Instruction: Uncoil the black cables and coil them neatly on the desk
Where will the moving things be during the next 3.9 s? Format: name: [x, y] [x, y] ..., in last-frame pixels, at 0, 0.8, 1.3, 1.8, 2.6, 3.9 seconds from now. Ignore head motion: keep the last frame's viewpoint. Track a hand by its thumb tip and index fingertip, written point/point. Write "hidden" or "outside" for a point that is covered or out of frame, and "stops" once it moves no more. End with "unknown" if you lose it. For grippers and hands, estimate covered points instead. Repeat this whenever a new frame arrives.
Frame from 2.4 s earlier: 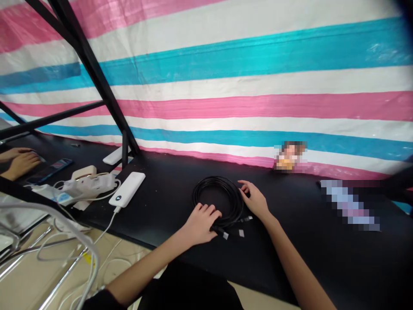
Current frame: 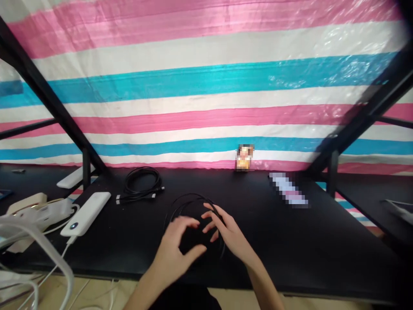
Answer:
black cable: [196, 215] [224, 229] [227, 228] [209, 263] [204, 236] [209, 201]
left hand: [201, 243]/[198, 224] [159, 216]/[165, 212] [115, 232]/[119, 228] [192, 257]/[191, 235] [132, 231]/[139, 229] [89, 198]/[101, 209]
right hand: [209, 213]/[203, 205] [270, 228]/[263, 212] unknown

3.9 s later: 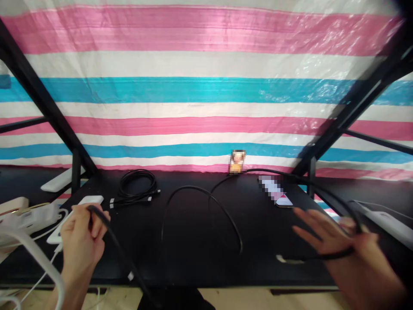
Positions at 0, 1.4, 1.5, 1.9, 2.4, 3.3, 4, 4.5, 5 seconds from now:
black cable: [206, 202] [206, 206] [204, 206] [190, 223] [202, 229] [206, 220] [207, 242] [219, 212] [201, 200]
left hand: [92, 201]/[102, 212] [70, 203]/[77, 219] [70, 207]/[75, 226] unknown

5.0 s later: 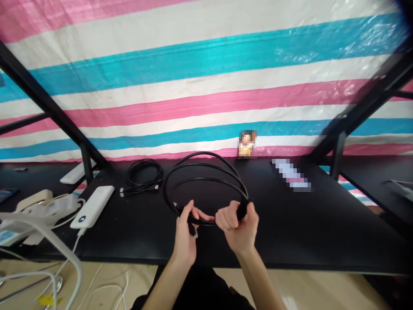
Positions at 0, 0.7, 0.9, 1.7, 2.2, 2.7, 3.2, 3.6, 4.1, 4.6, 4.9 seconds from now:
black cable: [205, 188] [213, 230] [216, 231] [207, 231] [210, 232] [207, 222] [199, 208] [195, 200] stops
left hand: [194, 201]/[196, 217] [197, 214]/[192, 220] [201, 221]/[193, 220] [183, 217]/[170, 234] [188, 233]/[172, 252] [182, 218]/[174, 245] [186, 205]/[187, 224] [199, 212]/[206, 240] [192, 196]/[192, 189] [132, 170]/[127, 169] [131, 155]/[133, 159]
right hand: [249, 200]/[239, 227] [228, 208]/[223, 217] [232, 207]/[242, 229] [240, 211]/[238, 227] [239, 211]/[242, 228] [233, 218]/[239, 250] [209, 214]/[213, 227] [208, 191]/[210, 199] [217, 181]/[214, 184] stops

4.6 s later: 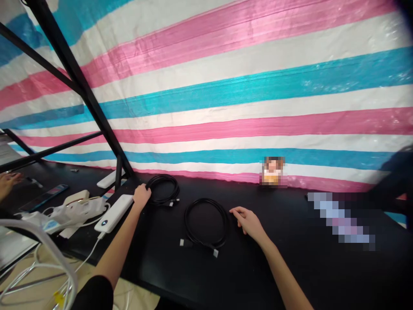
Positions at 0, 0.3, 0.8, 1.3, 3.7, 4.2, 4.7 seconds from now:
black cable: [162, 189] [162, 182] [182, 201] [202, 240] [191, 252] [192, 240] [193, 224]
left hand: [153, 183]/[149, 181] [154, 169]/[155, 172] [158, 198]/[166, 225] [161, 224]/[164, 271] [130, 214]/[132, 216] unknown
right hand: [234, 209]/[230, 213] [233, 209]/[230, 214] [229, 208]/[223, 202] [236, 244]/[235, 238] unknown

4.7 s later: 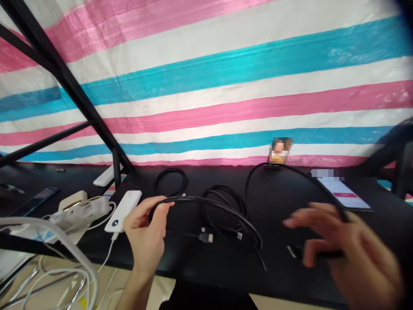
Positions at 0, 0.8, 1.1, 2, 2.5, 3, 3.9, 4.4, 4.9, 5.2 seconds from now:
black cable: [248, 220] [222, 212] [234, 239] [250, 249] [232, 247] [224, 248] [230, 278] [196, 216] [216, 229] [243, 245]
left hand: [164, 200]/[165, 199] [163, 200]/[157, 198] [178, 219]/[179, 221] [172, 226]/[156, 253] [152, 211]/[143, 229] [178, 228]/[185, 235] [129, 217]/[135, 223] [146, 225]/[159, 228] [158, 220]/[161, 215] [166, 227]/[167, 225]

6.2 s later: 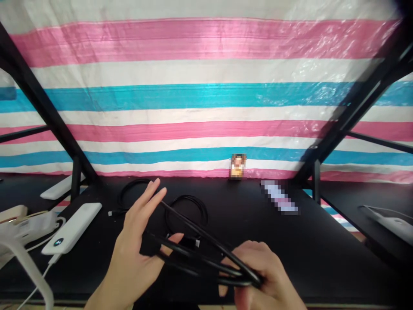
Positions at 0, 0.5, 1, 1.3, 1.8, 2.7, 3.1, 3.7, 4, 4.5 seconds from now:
black cable: [200, 251] [204, 226] [212, 225] [205, 223] [175, 214] [184, 240] [184, 249] [183, 264] [173, 279] [161, 259]
left hand: [172, 229]/[167, 193] [191, 218]/[179, 233] [180, 226]/[170, 216] [177, 228]/[171, 224] [146, 217]/[149, 237] [163, 233]/[164, 235] [161, 227]/[170, 225] [174, 275]/[170, 249] [162, 268]/[167, 257] [115, 243]/[122, 250]
right hand: outside/[214, 302] [220, 225]/[224, 219] [245, 233]/[259, 259] [229, 242]/[237, 263] [193, 222]/[198, 232] [202, 222]/[198, 213] [194, 234]/[194, 221] [208, 240]/[200, 264] [193, 264]/[182, 252] [202, 265]/[207, 286]

